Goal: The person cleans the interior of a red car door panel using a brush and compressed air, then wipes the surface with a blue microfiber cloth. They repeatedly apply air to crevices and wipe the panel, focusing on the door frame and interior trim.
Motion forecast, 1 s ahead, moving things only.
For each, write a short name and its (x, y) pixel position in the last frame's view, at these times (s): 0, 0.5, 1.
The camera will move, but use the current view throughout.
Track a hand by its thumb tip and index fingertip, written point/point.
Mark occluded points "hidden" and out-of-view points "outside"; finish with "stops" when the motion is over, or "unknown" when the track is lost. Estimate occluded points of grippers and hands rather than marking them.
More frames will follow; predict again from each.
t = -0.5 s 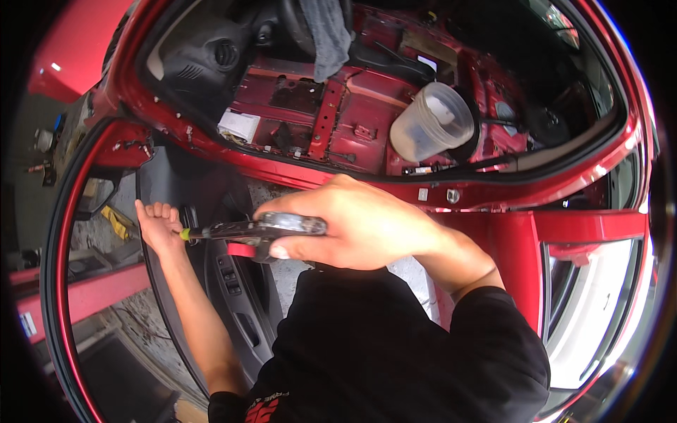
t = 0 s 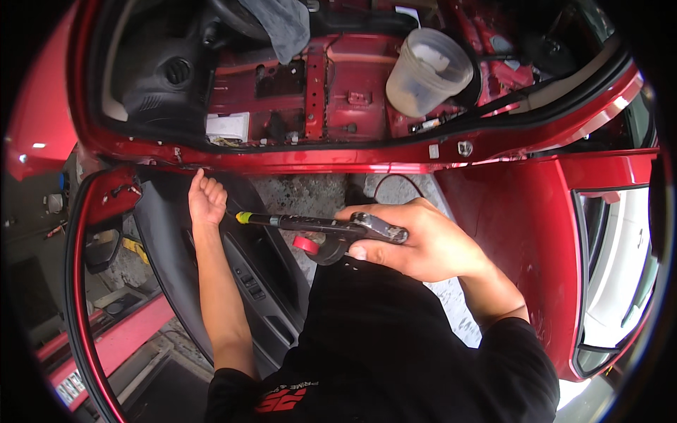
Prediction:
black compressed-air cleaning gun with hose: (326, 227) (375, 89) (313, 99)
left hand: (199, 168)/(201, 182) (268, 159)/(276, 165) (296, 119)/(302, 127)
right hand: (353, 254)/(337, 212) (388, 89)/(377, 97) (318, 89)/(316, 99)

